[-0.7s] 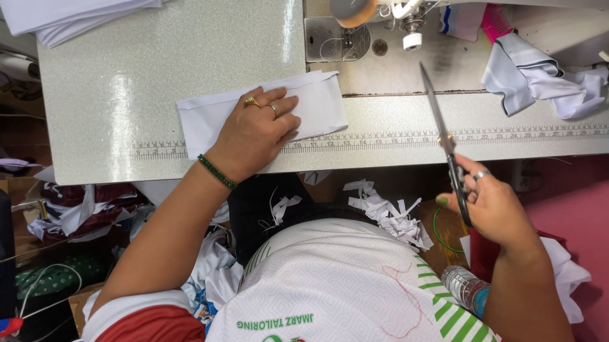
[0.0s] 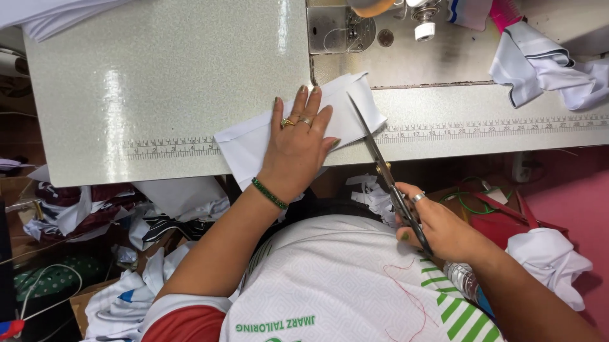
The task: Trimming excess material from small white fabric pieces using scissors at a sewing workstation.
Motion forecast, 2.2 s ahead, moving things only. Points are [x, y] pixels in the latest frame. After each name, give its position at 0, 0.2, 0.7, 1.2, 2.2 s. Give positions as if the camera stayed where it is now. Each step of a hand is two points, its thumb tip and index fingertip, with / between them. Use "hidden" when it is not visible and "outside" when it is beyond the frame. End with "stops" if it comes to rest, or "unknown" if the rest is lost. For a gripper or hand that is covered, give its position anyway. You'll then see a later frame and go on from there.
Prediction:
black-handled scissors: [383, 168] [380, 167] [379, 158] [380, 158] [479, 98]
folded white fabric piece: [300, 131] [299, 130] [304, 133] [307, 134] [251, 105]
left hand: [336, 136]/[328, 107] [336, 137]/[328, 108] [344, 146]/[336, 115] [344, 150]/[338, 119] [371, 152]/[374, 105]
right hand: [393, 236]/[393, 189] [385, 230]/[390, 189] [383, 213]/[383, 185] [382, 210]/[382, 189] [478, 161]/[486, 130]

